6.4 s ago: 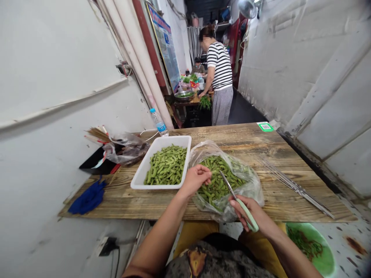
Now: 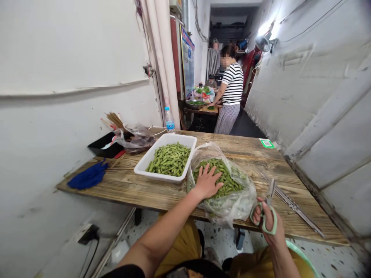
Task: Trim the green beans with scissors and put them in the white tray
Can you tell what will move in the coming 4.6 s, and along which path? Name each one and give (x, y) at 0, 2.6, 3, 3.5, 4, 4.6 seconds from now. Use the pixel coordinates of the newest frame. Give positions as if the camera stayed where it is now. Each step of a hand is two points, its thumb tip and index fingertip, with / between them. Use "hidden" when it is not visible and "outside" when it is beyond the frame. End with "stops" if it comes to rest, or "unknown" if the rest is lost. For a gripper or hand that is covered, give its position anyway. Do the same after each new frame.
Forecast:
scissors with pale green handles: (268, 205) (262, 176) (271, 199) (232, 212) stops
left hand: (223, 183)/(221, 174) (205, 195)/(214, 178) (219, 180)/(213, 179) (218, 185)/(221, 187) (217, 189)/(217, 194) (212, 179)/(210, 182)
right hand: (261, 203)/(258, 198) (253, 174)/(253, 174) (259, 197)/(255, 189) (227, 212)/(225, 205) (223, 214)/(222, 208) (226, 212)/(224, 209)

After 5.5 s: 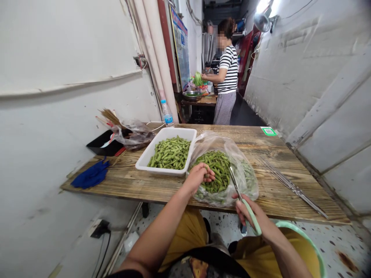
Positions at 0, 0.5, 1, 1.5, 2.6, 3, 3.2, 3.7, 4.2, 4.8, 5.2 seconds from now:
left hand: (210, 172)/(212, 173) (220, 172)/(220, 172) (224, 175)/(225, 173) (223, 169)/(220, 169) (219, 165)/(215, 168) (218, 162)/(220, 159) (220, 172)/(220, 174) (225, 171)/(225, 174) (226, 173)/(225, 174) (227, 170)/(222, 171) (221, 170)/(218, 171)
right hand: (235, 201)/(230, 199) (236, 199)/(234, 203) (230, 196)/(230, 201) (232, 193)/(231, 197) (233, 193)/(228, 195) (240, 194)/(232, 196) (240, 196)/(233, 198) (235, 193)/(235, 203) (230, 192)/(233, 202) (233, 190)/(226, 194) (229, 192)/(227, 199)

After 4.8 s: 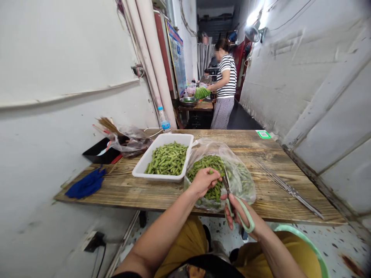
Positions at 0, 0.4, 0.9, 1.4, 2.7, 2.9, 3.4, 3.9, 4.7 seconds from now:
green bean pod: hidden hidden hidden hidden (210, 176) (214, 181) (217, 192) hidden hidden
left hand: (222, 174)/(218, 175) (217, 173)/(214, 175) (201, 178)/(201, 175) (206, 191)/(207, 191) (214, 176)/(211, 175) (215, 178)/(209, 177) (220, 186)/(213, 187) (207, 176)/(207, 167) (216, 183)/(217, 175)
right hand: (228, 194)/(223, 198) (225, 196)/(224, 202) (231, 198)/(225, 201) (226, 204)/(229, 219) (226, 202)/(221, 206) (225, 203)/(221, 207) (224, 201)/(225, 213) (229, 199)/(225, 200) (227, 202)/(224, 207)

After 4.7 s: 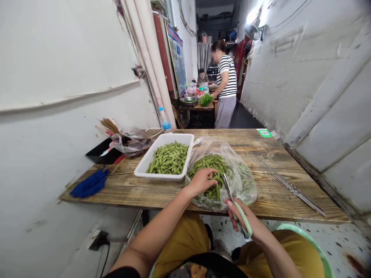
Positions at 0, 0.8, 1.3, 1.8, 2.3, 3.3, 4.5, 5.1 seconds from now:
scissors with pale green handles: (234, 202) (231, 202) (230, 200) (234, 199) (237, 201) (232, 199) (243, 211) (233, 207)
green bean pod: (213, 177) (218, 183) (217, 181) (208, 175) hidden hidden hidden hidden
left hand: (217, 182)/(218, 175) (220, 182)/(220, 187) (219, 174)/(212, 176) (211, 169)/(205, 170) (219, 180)/(222, 180) (221, 175)/(214, 175) (220, 195)/(219, 196) (219, 188)/(221, 191)
right hand: (228, 201)/(225, 205) (222, 202)/(221, 204) (227, 199)/(221, 204) (230, 197)/(226, 201) (234, 199)/(231, 207) (229, 198)/(225, 207) (238, 209)/(234, 211) (227, 212)/(225, 200)

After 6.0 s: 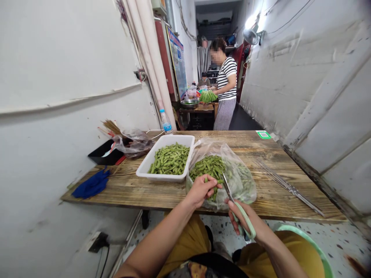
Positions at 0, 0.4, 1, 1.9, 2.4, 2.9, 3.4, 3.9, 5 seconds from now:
scissors with pale green handles: (233, 202) (232, 201) (236, 207) (235, 200) (234, 202) (230, 200) (230, 199) (236, 202) (230, 194)
left hand: (219, 180)/(214, 182) (219, 182)/(214, 184) (183, 153)/(179, 148) (218, 182)/(220, 180) (217, 183)/(217, 181) (218, 176)/(212, 179) (215, 175)/(209, 178) (211, 164)/(212, 163) (215, 169)/(209, 171)
right hand: (228, 201)/(230, 215) (226, 203)/(223, 205) (228, 207)/(234, 217) (229, 201)/(225, 198) (226, 202)/(228, 208) (226, 199)/(226, 212) (223, 199)/(223, 206) (232, 203)/(226, 205) (228, 193)/(223, 201)

